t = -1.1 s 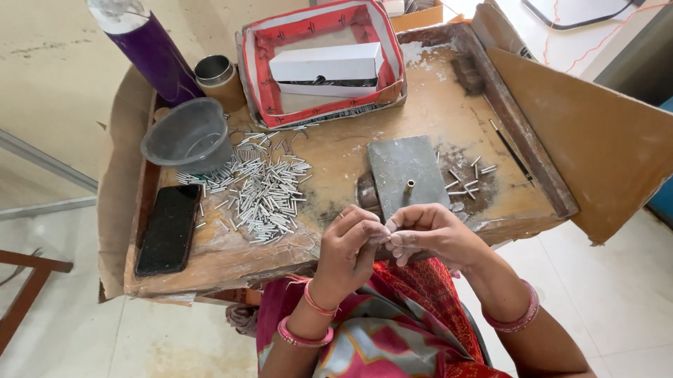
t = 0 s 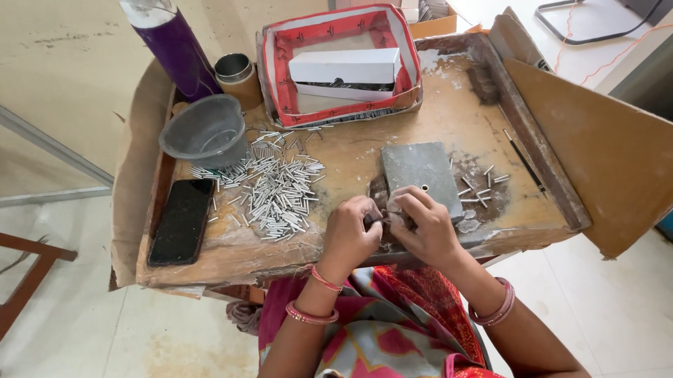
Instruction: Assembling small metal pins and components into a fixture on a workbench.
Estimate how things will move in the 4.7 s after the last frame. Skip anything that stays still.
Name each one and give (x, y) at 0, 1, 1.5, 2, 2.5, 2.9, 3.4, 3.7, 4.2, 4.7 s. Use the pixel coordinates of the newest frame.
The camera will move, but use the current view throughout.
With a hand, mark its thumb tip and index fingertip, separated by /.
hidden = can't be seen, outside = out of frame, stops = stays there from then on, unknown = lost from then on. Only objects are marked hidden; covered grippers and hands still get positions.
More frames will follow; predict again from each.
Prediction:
small silver metal pin: (382, 218) (406, 235) hidden hidden hidden hidden hidden hidden hidden hidden
small silver metal pin: hidden hidden hidden (419, 226) (424, 248) (428, 245) (430, 249) (428, 244) (433, 247) (434, 246)
left hand: (377, 223)/(373, 218) (400, 237)/(400, 239) (320, 201)/(326, 190) (413, 234)/(415, 225) (418, 255)/(425, 243) (422, 251)/(414, 246) (424, 254)/(413, 249) (423, 252)/(412, 249) (426, 246)/(422, 249) (430, 248)/(421, 245)
right hand: (391, 215)/(393, 206) (412, 244)/(414, 234) (415, 234)/(416, 227) (431, 226)/(425, 228) (437, 253)/(428, 243) (446, 250)/(446, 245) (440, 253)/(439, 247) (439, 250)/(436, 240) (445, 248)/(443, 233) (443, 248)/(449, 242)

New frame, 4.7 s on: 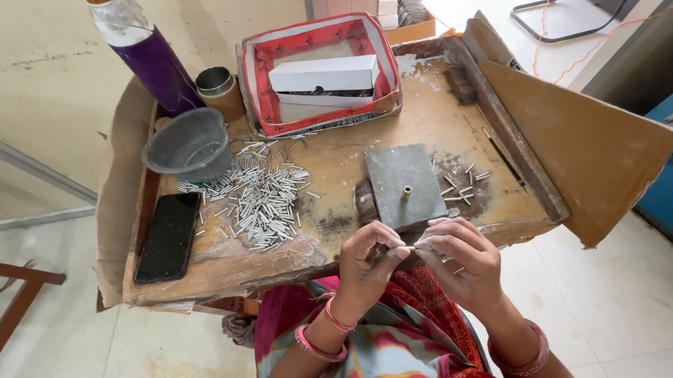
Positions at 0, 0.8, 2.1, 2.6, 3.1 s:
small silver metal pin: (410, 248) (412, 254) (398, 229) hidden hidden
left hand: (407, 250)/(398, 248) (407, 255)/(399, 255) (401, 240)/(392, 245) (366, 209)/(361, 197) (327, 184)/(347, 178)
right hand: (419, 249)/(423, 243) (419, 259)/(422, 252) (403, 236)/(408, 230) (394, 235)/(399, 228) (366, 232)/(364, 224)

